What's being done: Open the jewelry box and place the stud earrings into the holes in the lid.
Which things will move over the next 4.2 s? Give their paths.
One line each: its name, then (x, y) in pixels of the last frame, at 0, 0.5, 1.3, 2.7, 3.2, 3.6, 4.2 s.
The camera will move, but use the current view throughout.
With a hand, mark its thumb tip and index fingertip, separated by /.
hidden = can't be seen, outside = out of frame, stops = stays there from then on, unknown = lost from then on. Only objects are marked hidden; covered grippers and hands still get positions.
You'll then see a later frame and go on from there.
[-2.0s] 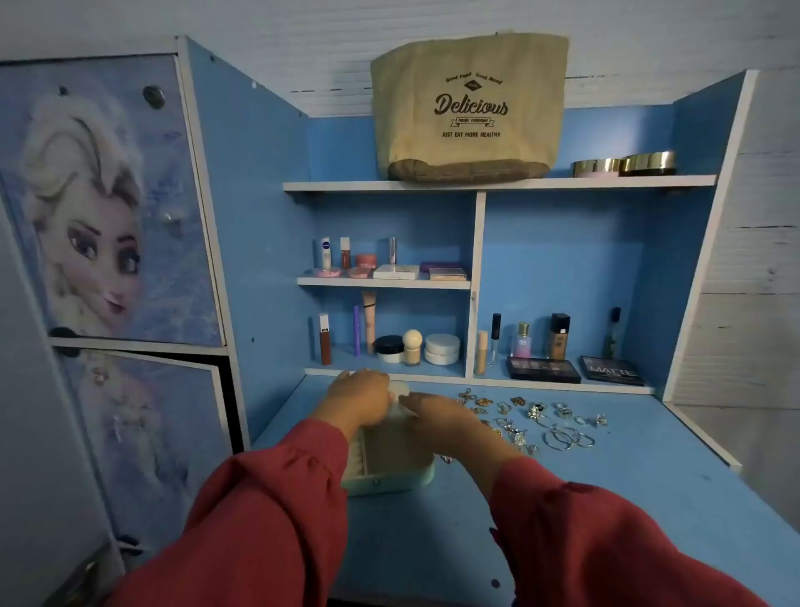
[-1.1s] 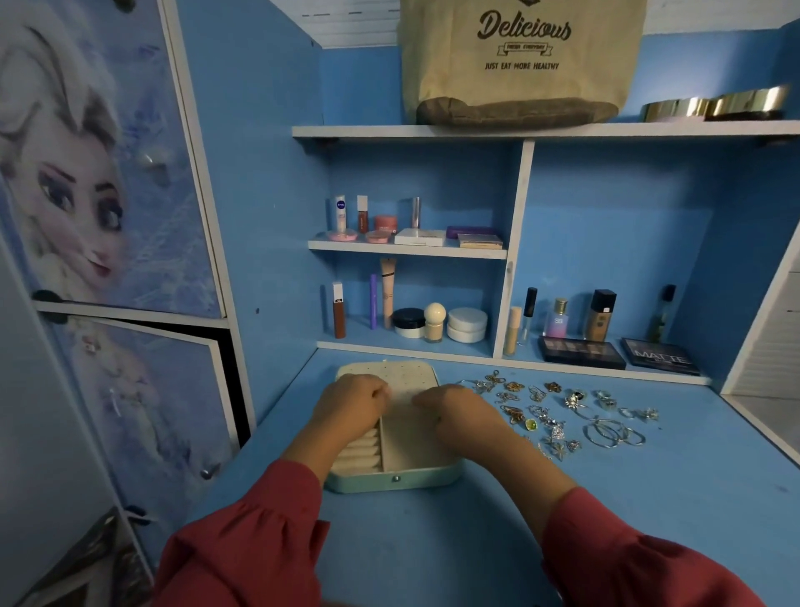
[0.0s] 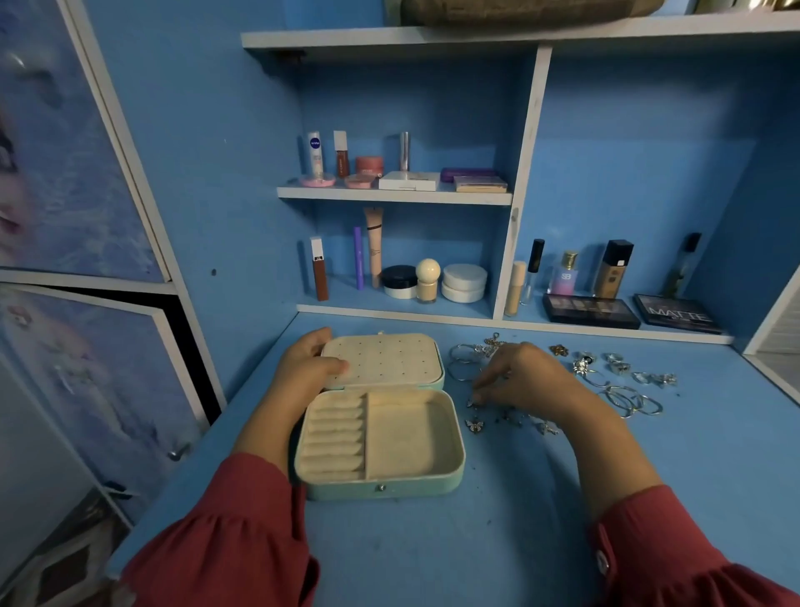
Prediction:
butterfly stud earring: (474, 405) (473, 402) (468, 361) (403, 357) (410, 335) (358, 344) (336, 333)
left hand: (340, 369)/(338, 340) (351, 353)/(339, 341) (352, 354)/(340, 338) (350, 342)/(344, 321) (338, 327)/(339, 306) (328, 320)/(334, 305) (326, 317)/(333, 303)
right hand: (472, 397)/(469, 387) (472, 399)/(475, 395) (466, 369)/(463, 361) (406, 350)/(402, 342) (409, 327)/(411, 337) (358, 336)/(358, 336) (338, 318)/(343, 313)

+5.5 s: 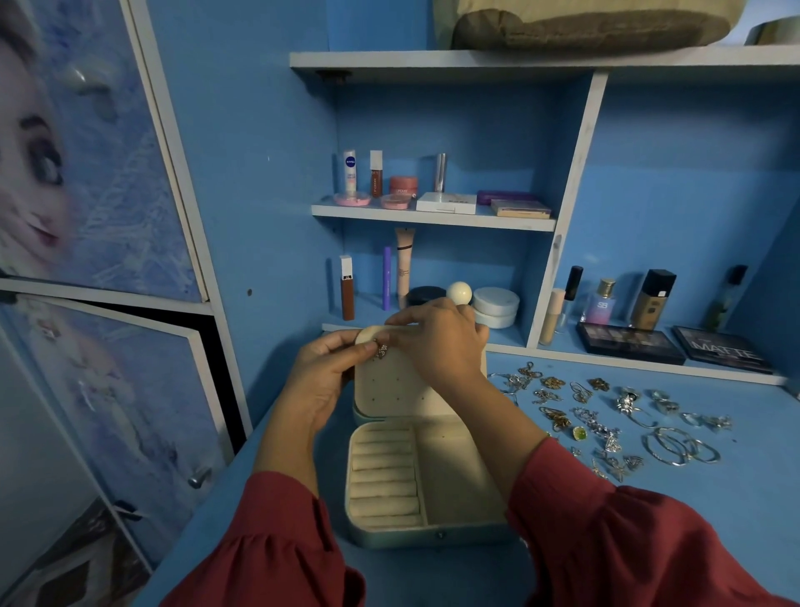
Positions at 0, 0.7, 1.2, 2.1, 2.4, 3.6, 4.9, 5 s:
mint green jewelry box: (425, 441) (426, 440) (426, 440) (425, 439) (426, 439) (432, 410) (436, 413) (440, 412)
left hand: (376, 347)/(377, 335) (373, 345)/(375, 339) (374, 346)/(375, 339) (371, 344)/(370, 338) (371, 342)/(369, 340) (379, 336)/(376, 328) (382, 399)/(380, 380) (384, 407)/(382, 384)
right hand: (377, 325)/(388, 316) (409, 314)/(411, 309) (523, 395)/(523, 397) (537, 460)/(534, 455) (533, 452)/(533, 452) (489, 406)/(487, 404) (519, 370)/(513, 383) (515, 365)/(511, 376)

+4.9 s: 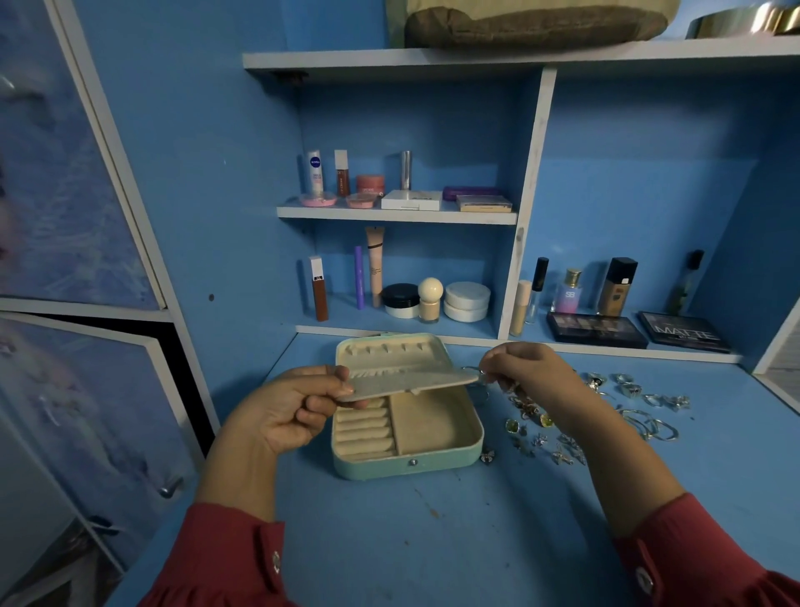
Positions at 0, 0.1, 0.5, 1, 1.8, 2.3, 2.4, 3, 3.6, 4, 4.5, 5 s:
left hand: (350, 397)/(348, 378) (353, 405)/(350, 382) (358, 416)/(357, 391) (357, 409)/(354, 390) (357, 406)/(355, 387) (357, 405)/(357, 389) (357, 407)/(356, 391) (357, 408)/(357, 391) (355, 405)/(355, 395) (355, 414)/(353, 395) (352, 410)/(352, 387) (351, 413)/(350, 384)
right hand: (485, 362)/(479, 374) (481, 357)/(476, 368) (449, 370)/(448, 381) (373, 401)/(370, 401) (367, 393)/(363, 390) (362, 400)/(361, 399) (362, 398)/(362, 400) (362, 405)/(365, 405) (364, 400)/(364, 408) (362, 400)/(364, 402) (363, 403)/(358, 402) (361, 403)/(359, 407)

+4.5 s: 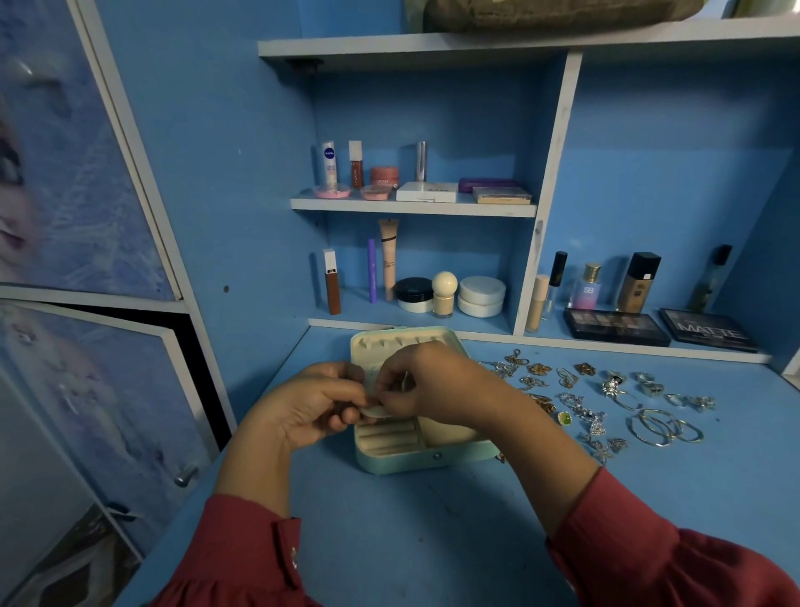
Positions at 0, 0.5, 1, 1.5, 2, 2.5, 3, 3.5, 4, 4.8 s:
right hand: (377, 397)/(372, 397) (375, 397)/(373, 402) (388, 389)/(378, 389) (383, 397)/(369, 397) (377, 392)/(371, 396) (377, 387)/(375, 394) (373, 393)/(377, 394) (391, 384)/(391, 389) (392, 382)/(394, 387) (380, 375)/(374, 376)

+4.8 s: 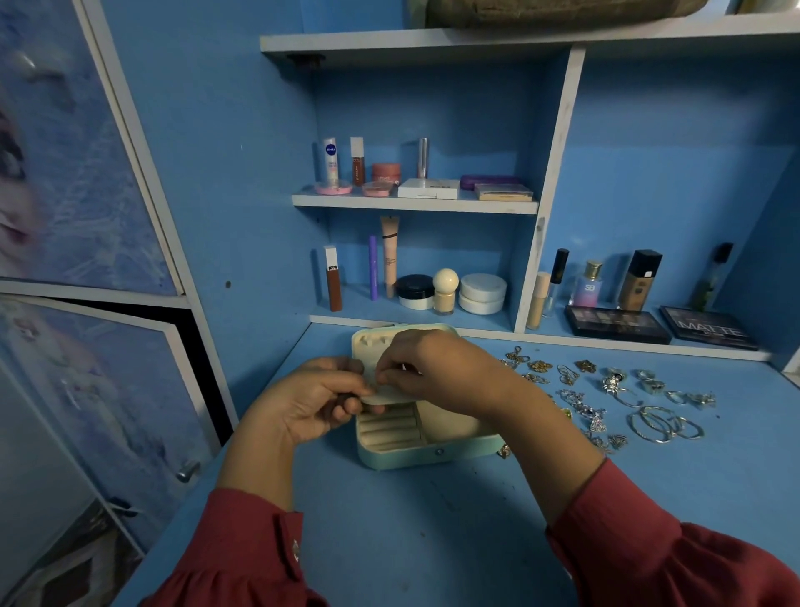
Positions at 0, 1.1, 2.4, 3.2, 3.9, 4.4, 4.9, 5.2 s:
right hand: (381, 371)/(376, 372) (378, 379)/(379, 387) (377, 393)/(369, 395) (379, 395)/(378, 391) (379, 392)/(375, 392) (374, 393)/(374, 396) (377, 387)/(369, 390) (381, 385)/(372, 389)

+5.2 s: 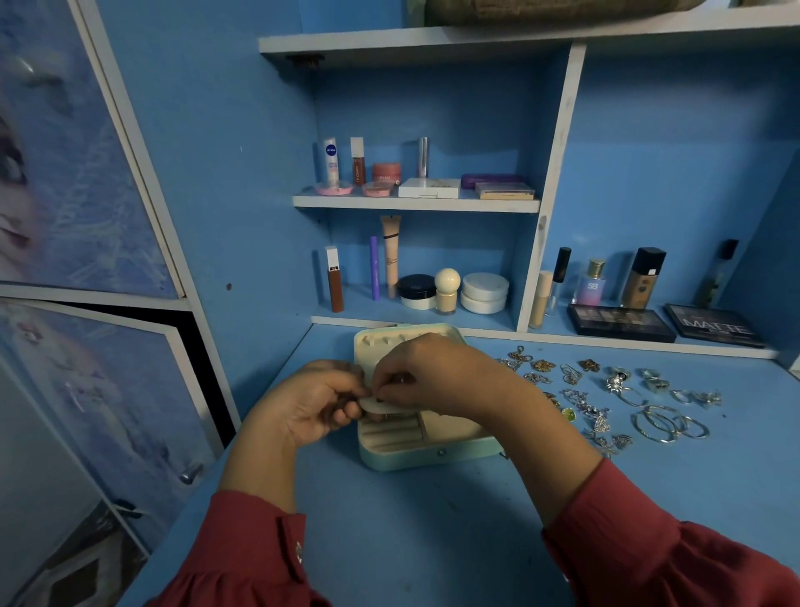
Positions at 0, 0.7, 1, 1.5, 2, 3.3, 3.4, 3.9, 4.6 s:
mint green jewelry box: (422, 403) (429, 399) (428, 393) (426, 388) stops
butterfly stud earring: hidden (376, 356) (373, 326) (374, 314) (375, 313) (365, 321) stops
left hand: (365, 397)/(369, 387) (353, 336)/(372, 347) (352, 332)/(361, 334) (375, 315)/(376, 319) (373, 312)/(373, 320) (377, 320)/(375, 315) (374, 328)/(370, 310) (370, 315)/(371, 313) (355, 324)/(360, 313)
right hand: (383, 386)/(374, 390) (491, 381)/(485, 359) (490, 391)/(490, 395) (495, 390)/(489, 398) (494, 392)/(485, 400) (498, 393)/(512, 411) (496, 392)/(506, 411) (495, 391)/(492, 406) (532, 425)/(525, 418)

